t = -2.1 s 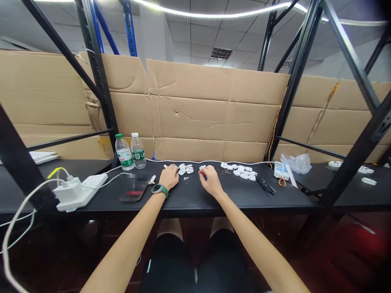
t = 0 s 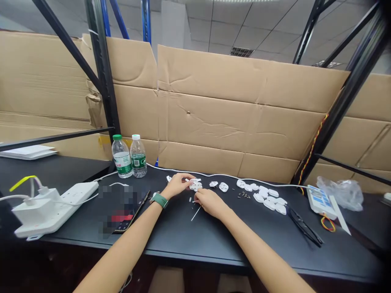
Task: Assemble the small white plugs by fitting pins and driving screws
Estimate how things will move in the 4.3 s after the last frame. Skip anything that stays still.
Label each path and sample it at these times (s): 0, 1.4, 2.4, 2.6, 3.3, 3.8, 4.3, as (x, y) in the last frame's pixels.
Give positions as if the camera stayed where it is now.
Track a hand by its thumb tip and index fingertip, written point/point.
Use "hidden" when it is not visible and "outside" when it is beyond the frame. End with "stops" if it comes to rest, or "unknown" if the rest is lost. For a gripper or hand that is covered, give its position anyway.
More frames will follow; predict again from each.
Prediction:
small red-handled screwdriver: (199, 209) (211, 190) (217, 187) stops
small white square plug: (196, 185) (197, 187) (173, 171) (177, 169) (198, 185) (204, 189) (205, 189)
left hand: (196, 182)/(197, 181) (196, 180)/(196, 181) (173, 175)/(175, 168) (177, 175)/(177, 164) (203, 188)/(201, 180) (209, 194)/(207, 185) (210, 193)/(208, 186)
right hand: (199, 199)/(197, 202) (206, 193)/(204, 193) (214, 190)/(212, 190) (214, 189)/(213, 189) (208, 187)/(206, 186) stops

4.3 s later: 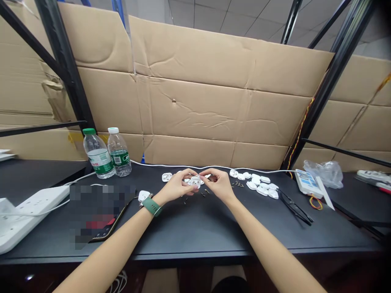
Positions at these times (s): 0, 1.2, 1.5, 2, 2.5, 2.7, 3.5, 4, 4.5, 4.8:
small red-handled screwdriver: (208, 177) (203, 193) (201, 194) (205, 192) (203, 194) (203, 195) (203, 185) (202, 188) (199, 193) (201, 192)
small white square plug: (195, 181) (189, 181) (191, 183) (189, 181) (190, 182) (190, 182) (193, 186) stops
left hand: (201, 185)/(199, 178) (194, 177)/(193, 176) (195, 178)/(194, 176) (193, 177)/(192, 176) (194, 178)/(193, 176) (195, 178)/(193, 176) (198, 182)/(199, 181) stops
right hand: (201, 177)/(200, 177) (208, 191)/(202, 194) (207, 193)/(202, 196) (208, 192)/(203, 195) (209, 192)/(205, 195) (207, 190)/(205, 192) (199, 180)/(199, 182) (198, 182)/(198, 184) stops

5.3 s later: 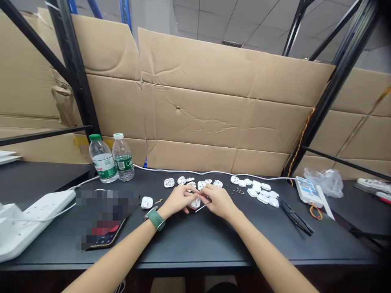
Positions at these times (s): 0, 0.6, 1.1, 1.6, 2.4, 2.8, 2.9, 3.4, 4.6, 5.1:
small red-handled screwdriver: (203, 206) (204, 205) (212, 176) (216, 176) (212, 185) (210, 187) (210, 188) (206, 186) (208, 188) (213, 180)
small white square plug: (195, 202) (195, 204) (195, 196) (192, 193) (193, 196) (192, 197) (193, 198) (189, 188) (183, 186) (184, 186)
left hand: (202, 195)/(201, 194) (202, 197)/(201, 196) (200, 190)/(199, 189) (199, 187)/(197, 186) (199, 190)/(198, 189) (198, 192)/(199, 191) (197, 191)/(199, 191) (193, 185)/(196, 184) (189, 183)/(192, 179) (188, 181)/(190, 178)
right hand: (201, 196)/(202, 197) (201, 196)/(201, 199) (215, 184)/(217, 178) (220, 175)/(219, 175) (214, 180)/(213, 181) (211, 182)/(215, 190) (211, 182)/(216, 191) (209, 186)/(207, 188) (207, 186)/(206, 193) (211, 186)/(210, 186)

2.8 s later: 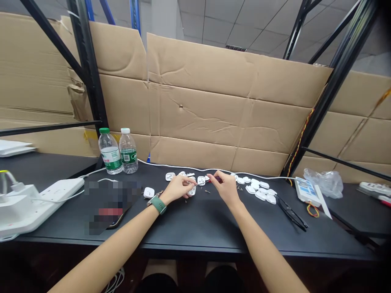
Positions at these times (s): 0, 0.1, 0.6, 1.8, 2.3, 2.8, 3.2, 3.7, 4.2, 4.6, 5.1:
small red-handled screwdriver: (208, 180) (208, 181) (204, 180) (206, 182) (212, 175) (201, 194) (205, 190) (205, 190) (202, 194) (200, 199) (200, 200)
small white square plug: (191, 190) (191, 191) (188, 181) (183, 180) (184, 180) (185, 181) (189, 184) (193, 189) (193, 189) stops
left hand: (197, 185)/(198, 186) (196, 185)/(198, 185) (192, 179)/(195, 178) (189, 177)/(191, 174) (187, 175)/(189, 173) (188, 175)/(190, 174) (192, 180)/(195, 178) (197, 185)/(200, 183) (196, 186)/(200, 183) (196, 188)/(200, 186) (196, 188)/(201, 188)
right hand: (209, 175)/(213, 183) (209, 175)/(213, 185) (207, 179)/(205, 182) (205, 180)/(205, 187) (210, 181)/(208, 180) (203, 188)/(204, 191) (198, 184)/(198, 184) (196, 183)/(195, 184) (197, 184)/(197, 185) (197, 188)/(197, 191) (198, 186)/(200, 192)

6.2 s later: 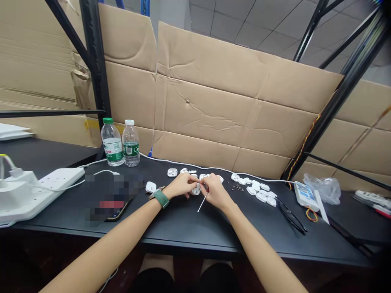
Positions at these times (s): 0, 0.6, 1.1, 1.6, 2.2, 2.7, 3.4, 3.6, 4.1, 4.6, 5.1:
small red-handled screwdriver: (203, 199) (203, 199) (203, 198) (220, 169) (215, 174) (214, 176) (214, 175) (214, 175) (213, 176) (212, 178) (209, 179)
small white square plug: (196, 189) (196, 190) (197, 190) (199, 187) (197, 187) (198, 188) (197, 187) (197, 187) (197, 188) (195, 185) (191, 181)
left hand: (199, 186)/(204, 184) (199, 187)/(204, 186) (202, 188)/(204, 185) (203, 184)/(202, 183) (203, 182)/(202, 183) (202, 184)/(202, 183) (200, 183)/(201, 183) (200, 183)/(200, 182) (199, 184)/(201, 183) (199, 186)/(200, 182) (195, 183)/(198, 179)
right hand: (201, 185)/(202, 189) (201, 185)/(203, 190) (203, 183)/(203, 188) (215, 176)/(216, 171) (221, 169)/(219, 170) (219, 171)/(216, 172) (220, 171)/(219, 173) (220, 171)/(218, 174) (218, 172)/(216, 175) (212, 175)/(217, 181) (210, 177)/(212, 183)

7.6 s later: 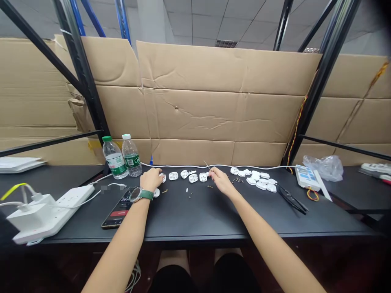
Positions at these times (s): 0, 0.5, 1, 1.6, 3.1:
small red-handled screwdriver: (209, 168) (208, 173) (208, 173) (210, 173) (175, 200)
small white square plug: (156, 193) (156, 193) (156, 193) (160, 187) (177, 164)
left hand: (164, 175)/(162, 171) (174, 178)/(178, 175) (163, 180)/(160, 180) (157, 194)/(167, 186) (179, 161)/(180, 164)
right hand: (212, 172)/(210, 176) (209, 174)/(208, 179) (210, 173)/(208, 177) (211, 172)/(208, 176) (177, 193)/(173, 196)

